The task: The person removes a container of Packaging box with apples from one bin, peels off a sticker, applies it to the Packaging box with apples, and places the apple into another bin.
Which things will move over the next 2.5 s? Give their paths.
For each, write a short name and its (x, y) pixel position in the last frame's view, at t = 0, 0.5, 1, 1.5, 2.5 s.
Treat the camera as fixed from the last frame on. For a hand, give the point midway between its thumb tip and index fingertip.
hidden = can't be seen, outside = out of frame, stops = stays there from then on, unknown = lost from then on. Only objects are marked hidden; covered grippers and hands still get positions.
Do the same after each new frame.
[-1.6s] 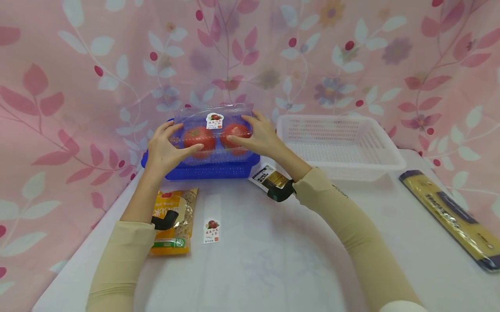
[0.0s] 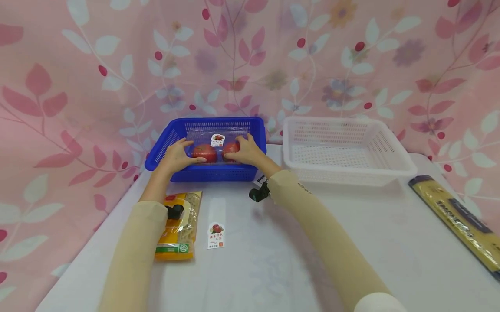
left hand: (196, 150) (197, 152) (198, 153) (197, 152) (221, 154)
right hand: (228, 146) (228, 150) (227, 149) (227, 149) (246, 155)

